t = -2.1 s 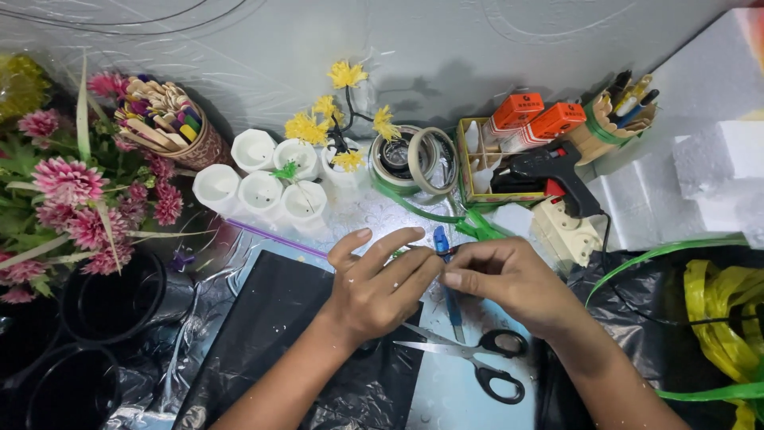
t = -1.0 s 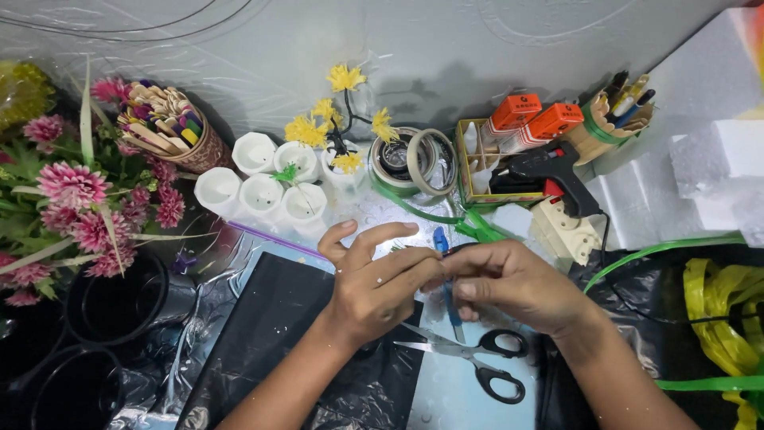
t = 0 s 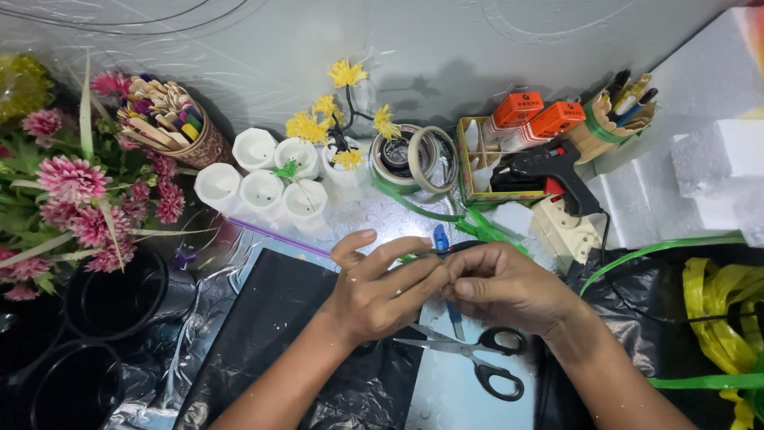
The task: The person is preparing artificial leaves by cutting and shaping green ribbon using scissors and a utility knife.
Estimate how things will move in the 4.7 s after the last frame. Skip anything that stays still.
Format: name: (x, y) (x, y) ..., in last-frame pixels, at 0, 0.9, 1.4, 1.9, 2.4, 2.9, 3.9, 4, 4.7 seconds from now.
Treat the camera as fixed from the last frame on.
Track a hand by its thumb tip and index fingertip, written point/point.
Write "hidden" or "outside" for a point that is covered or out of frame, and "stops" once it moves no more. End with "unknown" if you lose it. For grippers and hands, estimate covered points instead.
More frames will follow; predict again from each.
green fringed ribbon leaf on wire: (409, 258) (435, 257) (435, 233) (431, 239) (425, 257) (410, 270) (409, 267) (408, 269) hidden
left hand: (437, 271)/(452, 277) (444, 261)/(450, 238) (423, 259)/(442, 246) (410, 231)/(387, 256) (441, 266)/(442, 200) (444, 266)/(445, 270) (433, 259)/(434, 258) (434, 257)/(436, 255) (427, 249)/(430, 262)
right hand: (450, 286)/(445, 292) (446, 262)/(444, 260) (459, 253)/(455, 254) (444, 269)/(448, 265) (448, 276)/(449, 273) (461, 275)/(452, 273) (451, 271)/(445, 255) (452, 271)/(447, 255) (441, 268)/(433, 267)

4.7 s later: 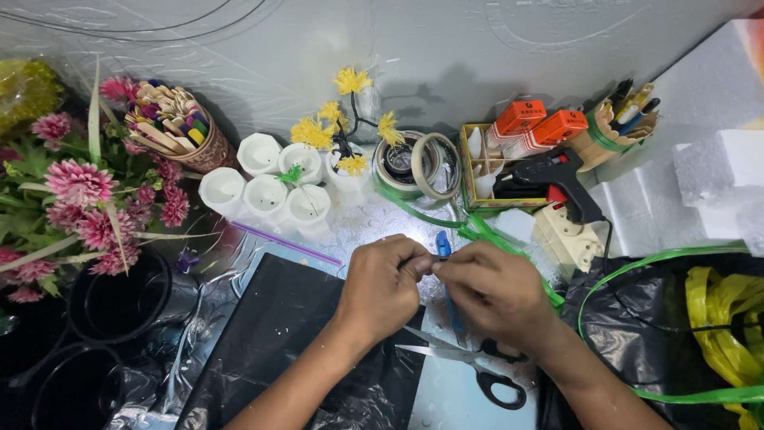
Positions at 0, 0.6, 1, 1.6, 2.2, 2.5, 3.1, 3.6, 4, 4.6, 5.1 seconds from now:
left hand: (428, 254)/(431, 267) (434, 259)/(441, 269) (420, 259)/(437, 269) (427, 251)/(439, 259) (450, 267)/(454, 272) (436, 255)/(443, 269) (424, 249)/(433, 268) (436, 269)/(439, 275) (411, 261)/(429, 273) (418, 243)/(426, 261) (418, 246)/(429, 262)
right hand: (442, 273)/(434, 271) (445, 278)/(435, 268) (438, 280)/(437, 275) (461, 264)/(437, 260) (450, 288)/(446, 287) (446, 282)/(440, 275) (446, 278)/(449, 268) (450, 288)/(449, 295) (438, 282)/(448, 280) (442, 268)/(448, 259) (444, 262)/(465, 278)

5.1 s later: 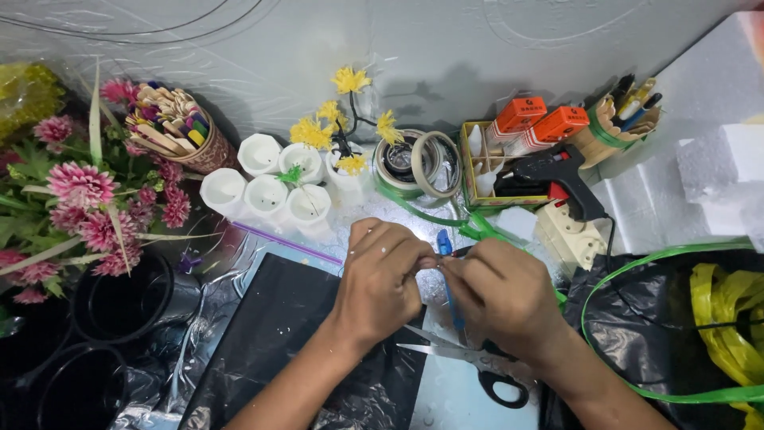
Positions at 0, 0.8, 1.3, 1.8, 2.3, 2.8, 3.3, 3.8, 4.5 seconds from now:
left hand: (417, 246)/(428, 262) (442, 260)/(446, 274) (416, 245)/(431, 259) (430, 246)/(433, 258) (420, 243)/(422, 253) (434, 253)/(437, 266) (428, 248)/(432, 264) (440, 261)/(448, 272) (434, 258)/(444, 268)
right hand: (444, 262)/(464, 277) (449, 282)/(449, 289) (444, 268)/(446, 261) (446, 262)/(449, 264) (440, 275)/(441, 254) (450, 277)/(440, 279) (446, 269)/(467, 290) (456, 281)/(437, 290) (448, 276)/(450, 274)

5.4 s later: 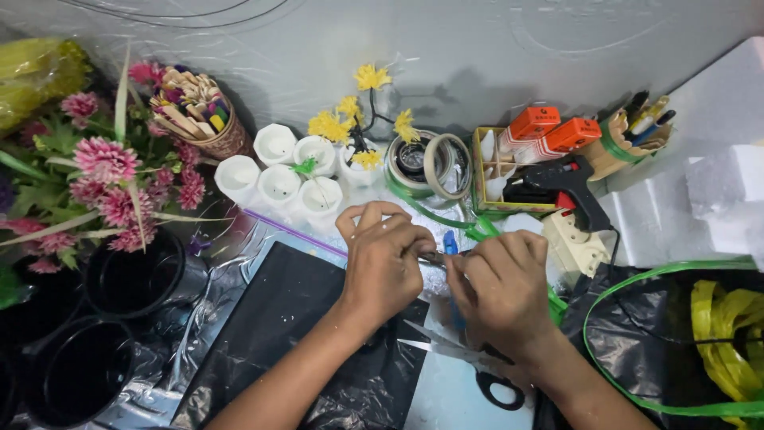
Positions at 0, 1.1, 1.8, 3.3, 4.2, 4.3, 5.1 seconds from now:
green fringed ribbon leaf on wire: hidden hidden (432, 230) (409, 234) (402, 232) stops
left hand: (412, 238)/(429, 249) (408, 246)/(424, 257) (438, 248)/(455, 240) (432, 250)/(434, 253) (427, 244)/(428, 249) (424, 243)/(426, 246) (432, 245)/(432, 254)
right hand: (447, 255)/(464, 273) (447, 260)/(463, 276) (452, 281)/(452, 292) (436, 280)/(436, 276) (440, 272)/(441, 274) (442, 269)/(445, 269) (443, 280)/(450, 291)

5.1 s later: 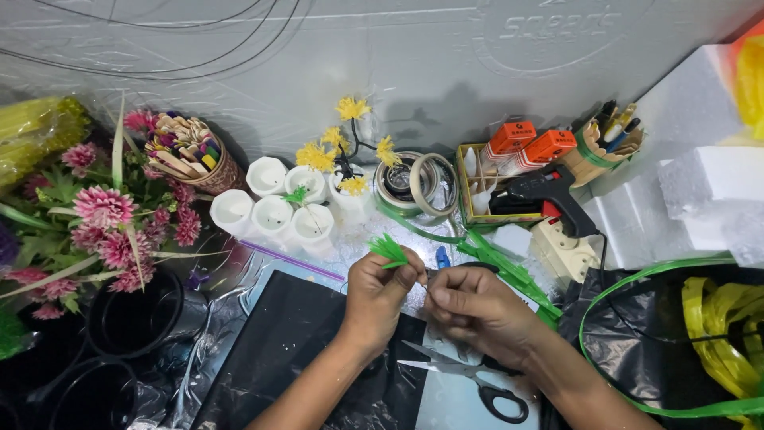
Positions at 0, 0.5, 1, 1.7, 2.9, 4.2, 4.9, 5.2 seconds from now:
green fringed ribbon leaf on wire: (390, 252) (381, 249) (380, 243) (384, 249) (374, 238) (400, 214) (387, 245) (381, 259)
left hand: (418, 264)/(421, 272) (406, 260)/(410, 264) (405, 253)/(409, 256) (412, 262)/(417, 269) (400, 251)/(404, 265) (416, 251)/(385, 211) (395, 247)/(417, 249) (393, 247)/(414, 245)
right hand: (432, 297)/(440, 307) (419, 295)/(419, 295) (432, 279)/(422, 290) (428, 295)/(441, 305) (427, 294)/(418, 285) (454, 270)/(444, 266) (459, 317)/(446, 268) (458, 301)/(449, 267)

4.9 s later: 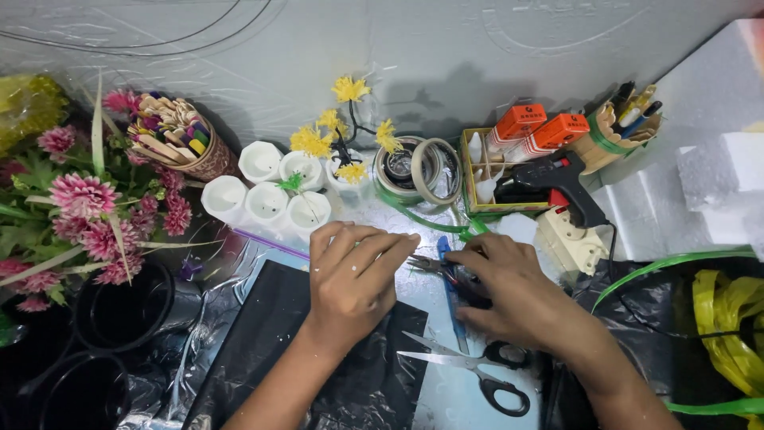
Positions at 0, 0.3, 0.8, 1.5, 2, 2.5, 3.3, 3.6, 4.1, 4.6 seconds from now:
green fringed ribbon leaf on wire: (386, 237) (380, 252) (371, 274) (383, 284) (369, 269) (375, 267) (392, 317) (400, 297) (406, 301) (403, 306)
dark needle-nose pliers: (446, 271) (449, 270) (445, 245) (452, 249) (446, 249) (448, 254) (444, 266) (446, 245) (445, 248) (444, 254)
left hand: (395, 239)/(419, 242) (393, 240)/(416, 238) (390, 232)/(392, 221) (411, 248)/(417, 237) (418, 246)/(417, 234) (405, 246)/(416, 244) (428, 277)/(437, 289) (421, 253)/(426, 250) (418, 254)/(431, 256) (418, 255)/(430, 259)
right hand: (460, 311)/(448, 260) (460, 293)/(451, 257) (467, 268)/(446, 247) (458, 257)/(451, 235) (452, 257)/(444, 239) (453, 256)/(453, 247) (459, 272)/(463, 262) (465, 253)/(459, 242) (464, 255)/(457, 245) (464, 259)/(453, 253)

